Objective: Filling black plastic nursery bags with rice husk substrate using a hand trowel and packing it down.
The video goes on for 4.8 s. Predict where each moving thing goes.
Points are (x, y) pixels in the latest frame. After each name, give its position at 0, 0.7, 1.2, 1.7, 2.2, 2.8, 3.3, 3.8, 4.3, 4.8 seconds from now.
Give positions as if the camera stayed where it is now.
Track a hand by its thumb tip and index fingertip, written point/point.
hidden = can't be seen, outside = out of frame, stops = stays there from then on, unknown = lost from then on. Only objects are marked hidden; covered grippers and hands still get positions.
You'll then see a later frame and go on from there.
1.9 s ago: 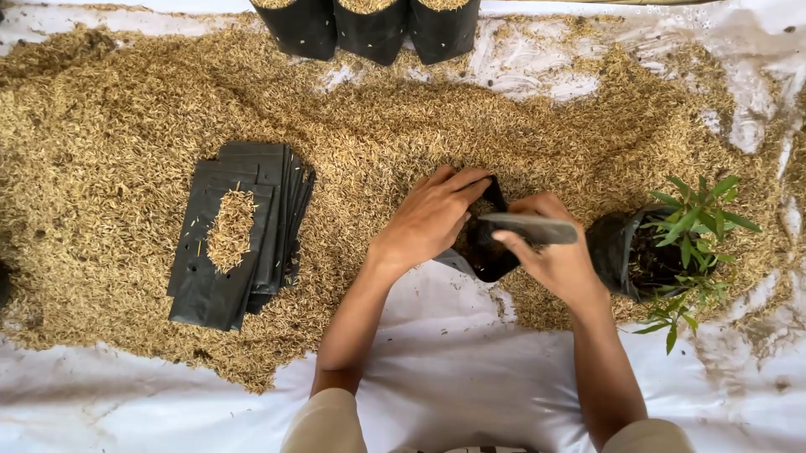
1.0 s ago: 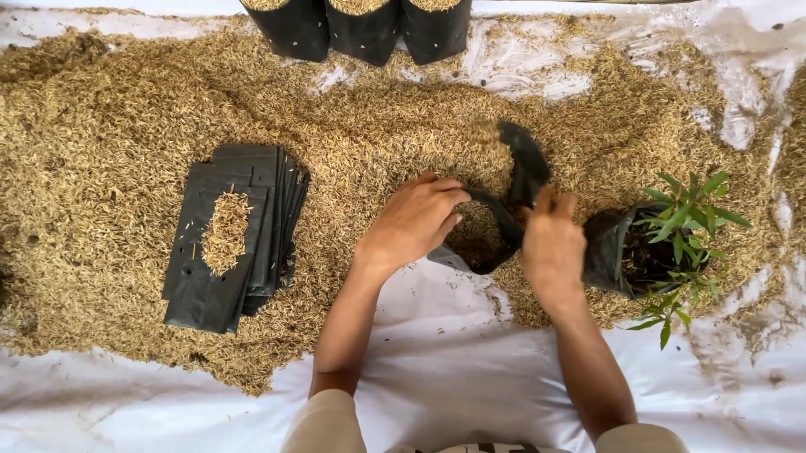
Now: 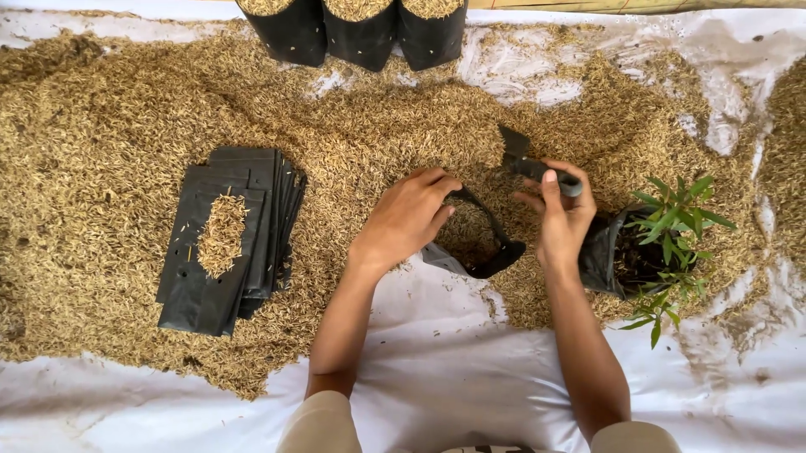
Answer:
dark hand trowel: (518, 155) (563, 173) (537, 221) (578, 183) (519, 162) (494, 159) (483, 161) (529, 161) (547, 204) (563, 186)
left hand: (443, 211)/(455, 190) (430, 195)/(436, 197) (425, 190)/(437, 192) (420, 191)/(431, 197) (426, 200)/(431, 204) (430, 197)/(433, 203) (434, 202)/(434, 201) (432, 218)/(451, 209) (435, 210)/(440, 197) (438, 209)/(438, 193)
right hand: (549, 174)/(547, 166) (644, 183)/(648, 187) (613, 204)/(627, 207) (667, 212)/(685, 220) (568, 178)/(580, 179) (548, 174)/(539, 172) (537, 174)/(526, 171) (616, 173)/(601, 171) (647, 184)/(635, 197) (672, 205)/(671, 211)

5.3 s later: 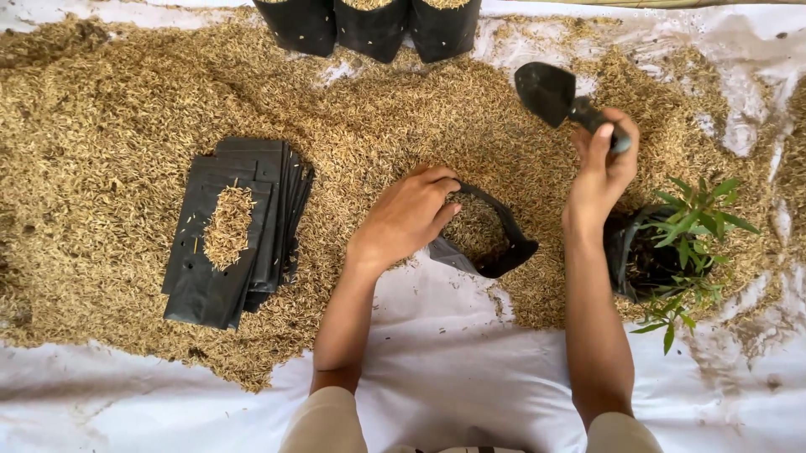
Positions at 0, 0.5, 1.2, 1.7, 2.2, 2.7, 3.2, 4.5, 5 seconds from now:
dark hand trowel: (567, 106) (545, 78) (540, 83) (508, 95) (537, 65) (479, 61) (536, 70) (542, 147) (575, 184)
right hand: (607, 127)/(602, 109) (597, 90)/(603, 83) (567, 115)/(569, 104) (535, 117)/(516, 93) (572, 73)/(560, 45) (517, 87)/(493, 49) (577, 90)/(568, 68) (563, 156)/(570, 156) (591, 189)/(602, 185)

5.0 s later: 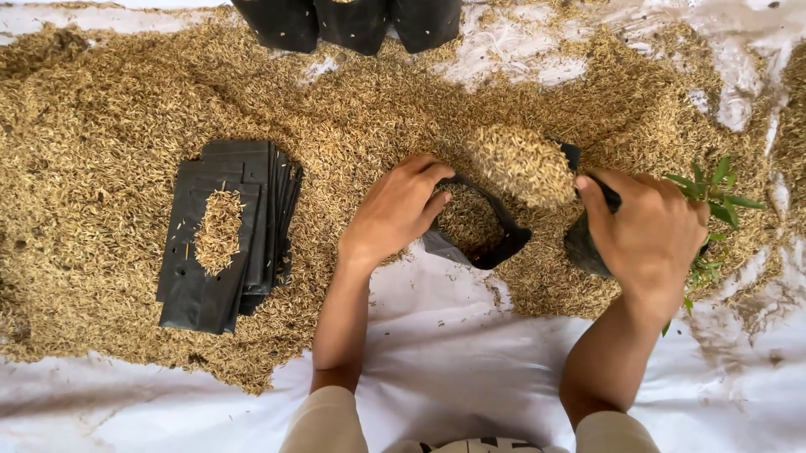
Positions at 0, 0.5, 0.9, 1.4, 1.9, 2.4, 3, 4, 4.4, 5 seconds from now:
dark hand trowel: (564, 169) (539, 212) (518, 212) (534, 157) (571, 173) (552, 199) (512, 206) (556, 223) (531, 222) (507, 225)
open black plastic nursery bag: (475, 224) (467, 231) (468, 231) (472, 225) (475, 222) (474, 226) (469, 226) (473, 222) (475, 222) (467, 209)
left hand: (448, 196)/(451, 175) (439, 194)/(454, 174) (432, 203)/(449, 173) (438, 198)/(453, 171) (435, 189)/(445, 179) (441, 187)/(447, 181) (444, 177)/(450, 174) (444, 177)/(451, 174) (459, 162)/(462, 147) (487, 241)/(416, 188)
right hand: (579, 172)/(591, 168) (551, 215)/(566, 212) (527, 218)/(546, 201) (555, 191)/(555, 153) (532, 175)/(524, 173) (492, 192)/(509, 188) (487, 196)/(497, 203) (532, 219)/(538, 220) (509, 223)/(516, 226) (486, 215)/(492, 228)

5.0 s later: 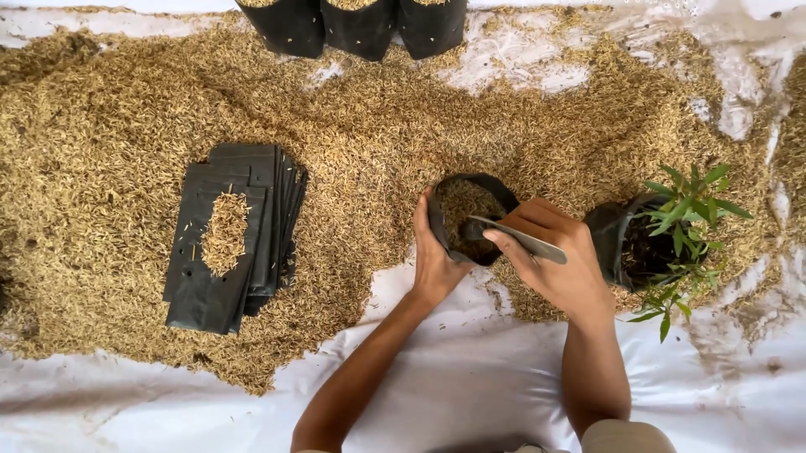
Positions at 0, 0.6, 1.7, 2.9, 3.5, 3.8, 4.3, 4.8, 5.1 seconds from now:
dark hand trowel: (510, 237) (511, 217) (533, 215) (540, 213) (515, 210) (569, 222) (575, 186) (537, 202) (562, 204)
left hand: (490, 250)/(421, 197) (460, 255)/(425, 175) (436, 190)/(459, 153) (445, 189)/(460, 155) (449, 187)/(462, 155) (502, 219)/(505, 179) (505, 217)/(506, 185) (486, 206)/(485, 187) (509, 218)/(509, 188)
right hand: (490, 227)/(496, 239) (484, 213)/(495, 219) (505, 208)/(507, 213) (517, 203)/(527, 200) (495, 204)/(510, 205) (520, 210)/(527, 198) (524, 201)/(526, 181) (509, 202)/(514, 191) (518, 201)/(517, 189)

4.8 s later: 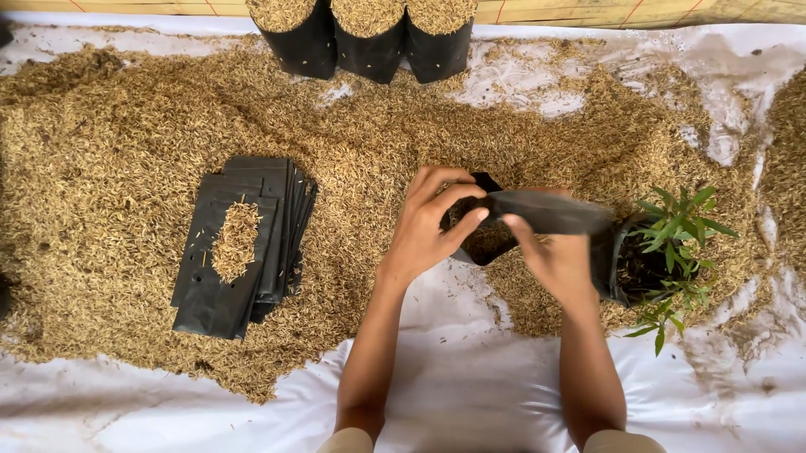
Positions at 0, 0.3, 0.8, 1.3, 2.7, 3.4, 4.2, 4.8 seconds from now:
dark hand trowel: (531, 210) (555, 212) (274, 89) (189, 63) (422, 99) (290, 94) (353, 104) (460, 108)
left hand: (484, 213)/(483, 196) (506, 225)/(506, 197) (250, 160)/(222, 129) (170, 88)/(159, 102) (381, 113)/(383, 94) (267, 118)/(254, 103) (328, 131)/(323, 118) (424, 124)/(438, 109)
right hand: (505, 210)/(510, 200) (514, 209)/(513, 198) (480, 217)/(481, 195) (476, 222)/(479, 197) (477, 226)/(470, 203) (475, 229)/(469, 207) stops

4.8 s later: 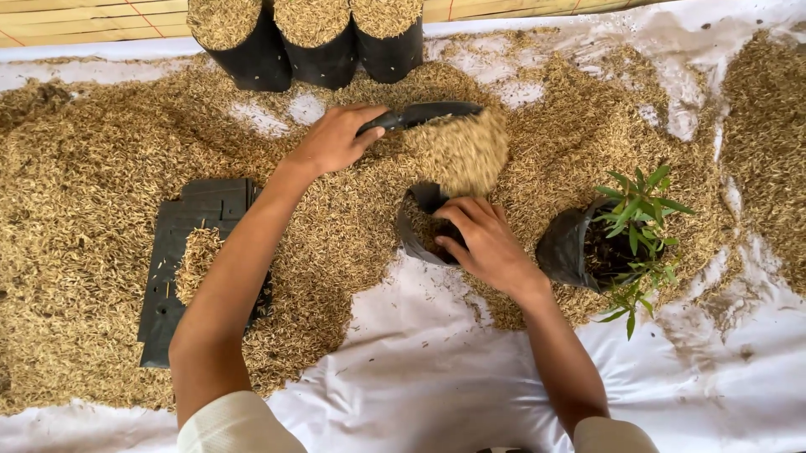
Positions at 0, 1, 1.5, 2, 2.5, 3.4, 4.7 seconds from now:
dark hand trowel: (413, 116) (417, 101) (464, 89) (471, 96) (478, 104) (449, 100) (341, 93)
left hand: (378, 136)/(391, 118) (393, 123)/(394, 126) (423, 108)/(436, 82) (442, 113)/(447, 114) (435, 113)/(454, 92) (420, 113)/(430, 88) (315, 117)/(314, 94)

